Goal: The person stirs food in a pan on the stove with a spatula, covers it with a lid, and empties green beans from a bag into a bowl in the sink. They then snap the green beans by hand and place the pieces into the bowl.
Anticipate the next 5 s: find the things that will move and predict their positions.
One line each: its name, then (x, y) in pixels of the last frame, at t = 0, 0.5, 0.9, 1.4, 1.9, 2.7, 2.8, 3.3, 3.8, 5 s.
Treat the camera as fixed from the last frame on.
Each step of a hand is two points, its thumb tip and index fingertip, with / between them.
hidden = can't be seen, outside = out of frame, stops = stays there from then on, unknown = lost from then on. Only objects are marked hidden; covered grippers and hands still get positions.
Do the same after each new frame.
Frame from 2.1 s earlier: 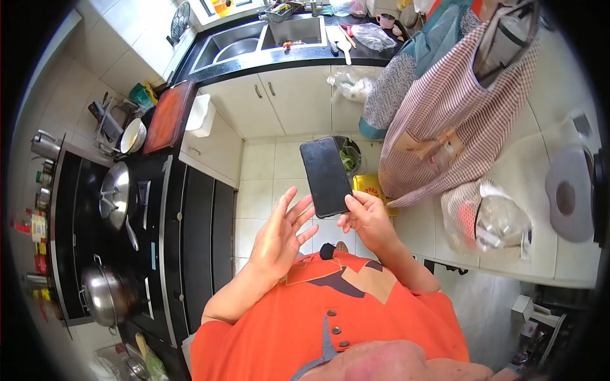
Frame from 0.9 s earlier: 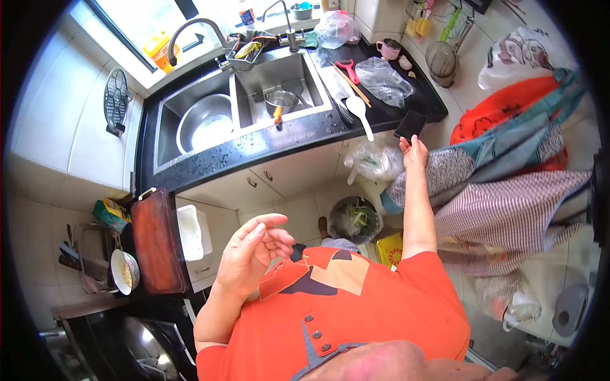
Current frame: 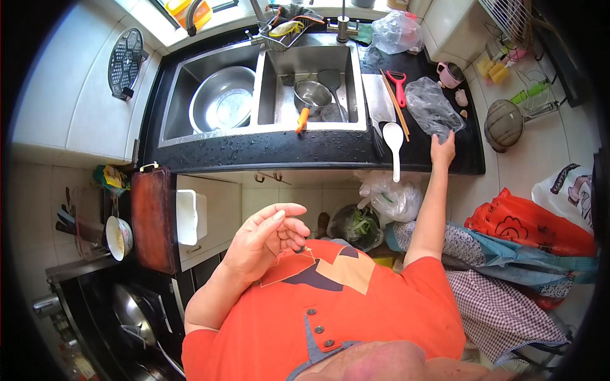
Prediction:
grey spatula: (335, 95) (335, 95) (335, 95) (335, 95) (335, 95) (335, 95) (335, 95) (335, 95) hidden (127, 283)
left hand: (280, 212)/(301, 210) (255, 213)/(275, 209) (220, 241)/(234, 250) (158, 321)/(166, 326) (154, 319)/(147, 312) (179, 211)/(169, 187) (187, 197)/(178, 170) (200, 167)/(205, 158) (218, 161)/(224, 159) (152, 309)/(154, 293)
right hand: (434, 134)/(452, 131) (418, 97)/(429, 89) (350, 101)/(349, 110) (197, 226)/(195, 224) (169, 289)/(164, 285) (203, 200)/(181, 190) (209, 185)/(196, 168) (306, 101)/(308, 97) (340, 112)/(343, 110) (144, 287)/(131, 278)

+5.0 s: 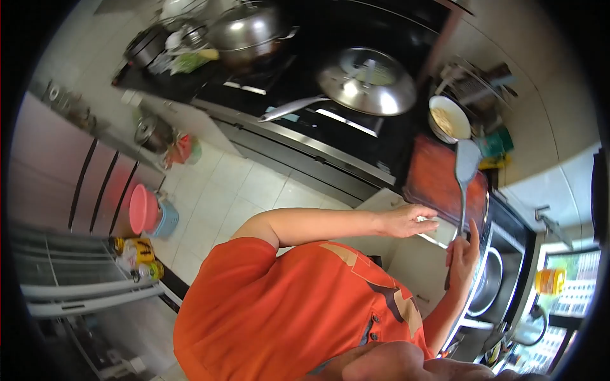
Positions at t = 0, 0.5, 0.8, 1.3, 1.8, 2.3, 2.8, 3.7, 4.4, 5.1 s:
grey spatula: (464, 193) (339, 109) (317, 104) (302, 83) (300, 73) (355, 96) (454, 187) (428, 136) (377, 97) (415, 72)
steel and glass pan lid: (367, 82) (367, 82) (367, 82) (366, 79) (366, 62) (470, 149) (485, 284) (436, 119) stops
left hand: (436, 228)/(436, 222) (358, 137)/(373, 156) (334, 114)/(349, 130) (306, 94)/(315, 114) (298, 84)/(299, 105) (353, 107)/(353, 129) (453, 196)/(444, 217) (435, 156)/(443, 178) (332, 113)/(331, 114) (343, 105)/(342, 107)
right hand: (459, 240)/(471, 220) (356, 159)/(360, 127) (388, 122)/(378, 121) (360, 50)/(373, 51) (382, 47)/(401, 44) (496, 161)/(508, 158) (493, 288)/(500, 290) (438, 189)/(429, 180) (397, 101)/(395, 96) (430, 76)/(434, 80)

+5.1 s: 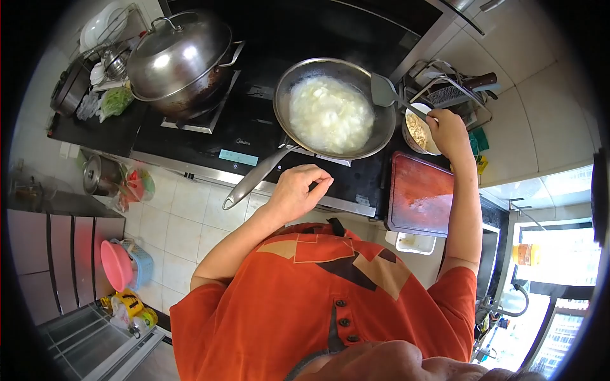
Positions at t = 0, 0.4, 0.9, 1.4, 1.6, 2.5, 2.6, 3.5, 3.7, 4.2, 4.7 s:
grey spatula: (404, 104) (362, 112) (341, 110) (365, 139) (376, 134) (448, 217) (450, 221) (390, 156) (311, 125) (286, 112) (244, 139)
steel and glass pan lid: (463, 276) (463, 276) (463, 276) (463, 276) (463, 276) (461, 292) (456, 287) (416, 153) (349, 114) (330, 110) (337, 105)
left hand: (328, 181)/(326, 180) (328, 182)/(325, 181) (323, 182)/(322, 181) (332, 192)/(331, 191) (338, 196)/(336, 198) (441, 242)/(437, 252) (441, 242)/(437, 252) (376, 204)/(384, 220) (306, 176)/(324, 193) (287, 160)/(306, 176) (269, 198)/(292, 204)
right hand: (427, 117)/(429, 118) (392, 127)/(391, 132) (366, 127)/(363, 119) (392, 169)/(391, 158) (402, 180)/(407, 165) (472, 290)/(481, 292) (461, 296)/(467, 299) (452, 168)/(459, 157) (390, 108)/(400, 97) (360, 93)/(368, 87) (298, 202)/(284, 183)

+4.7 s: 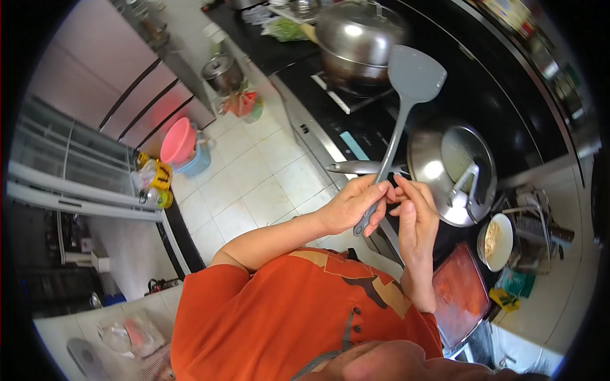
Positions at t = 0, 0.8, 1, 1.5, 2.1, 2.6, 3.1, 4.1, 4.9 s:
grey spatula: (398, 130) (124, 115) (125, 106) (156, 39) (219, 6) (237, 23) (234, 27) (171, 219) outside
clear plastic bag of green beans: (286, 29) (286, 29) (286, 29) (286, 29) (286, 29) (286, 29) (277, 27) (198, 221) (312, 361)
left hand: (383, 180)/(391, 200) (131, 135)/(139, 136) (128, 125)/(137, 124) (156, 53)/(164, 55) (208, 25)/(210, 33) (261, 36)/(265, 22) (263, 31)/(264, 29) (194, 200)/(196, 198) (316, 356)/(318, 356)
right hand: (402, 198)/(399, 181) (130, 134)/(137, 134) (133, 123)/(138, 127) (159, 54)/(158, 61) (205, 17)/(206, 21) (214, 33)/(214, 37) (211, 36)/(211, 39) (150, 203)/(157, 195) outside

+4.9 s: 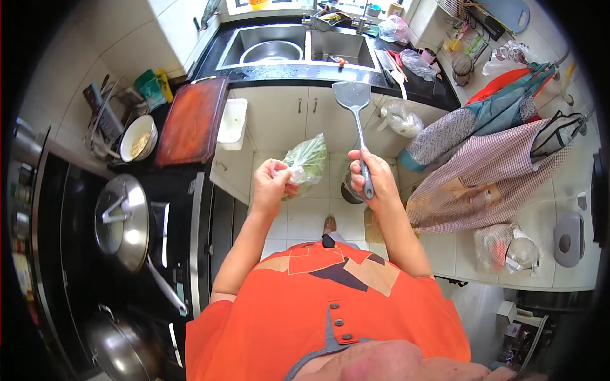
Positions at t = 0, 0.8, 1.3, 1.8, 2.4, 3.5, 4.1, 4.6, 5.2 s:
grey spatula: (359, 129) (381, 77) (376, 73) stops
clear plastic bag of green beans: (304, 164) (321, 59) (295, 36) (287, 38) (288, 38) (292, 46) (284, 18) (290, 22) (269, 33)
left hand: (289, 171)/(288, 170) (303, 49)/(306, 46) (284, 26)/(289, 20) (267, 29)/(264, 30) (270, 30)/(272, 31) (280, 28)/(284, 29) (322, 3)/(319, 8) (278, 2)/(272, 4) (255, 14)/(254, 16)
right hand: (365, 149)/(354, 156) (382, 84)/(388, 90) (299, 36)/(298, 33) (302, 32)/(301, 29) (297, 31)/(299, 31) (295, 49)/(294, 51) (293, 26)/(288, 21) (311, 12)/(291, 14) (279, 33)/(273, 35)

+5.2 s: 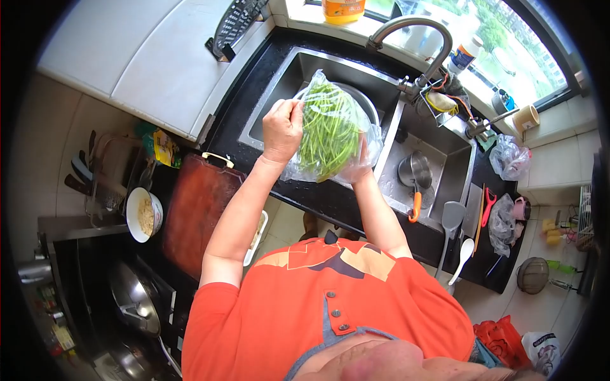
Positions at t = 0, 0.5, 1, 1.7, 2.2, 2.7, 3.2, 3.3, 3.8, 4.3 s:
clear plastic bag of green beans: (327, 129) (332, 101) (339, 102) (320, 117) (279, 104) (250, 112) (260, 129) (260, 133) (250, 137) (284, 143)
bunch of green beans: hidden hidden hidden (354, 109) (353, 100) (331, 122) (330, 123) (329, 124) (323, 130) (331, 121)
left hand: (301, 104)/(300, 105) (300, 73)/(302, 78) (300, 74)/(306, 76) (306, 111)/(312, 108) (251, 104)/(253, 98) (219, 114)/(229, 106) (227, 129)/(240, 121) (228, 131)/(241, 124) (217, 135)/(230, 125) (245, 128)/(272, 120)
right hand: (344, 140)/(336, 125) (360, 113)/(341, 102) (370, 115)/(345, 101) (340, 125)/(327, 112) (356, 107)/(349, 97) (344, 123)/(357, 119) (345, 120)/(359, 126) (337, 116)/(361, 119) (345, 140)/(339, 116) (338, 131)/(333, 130)

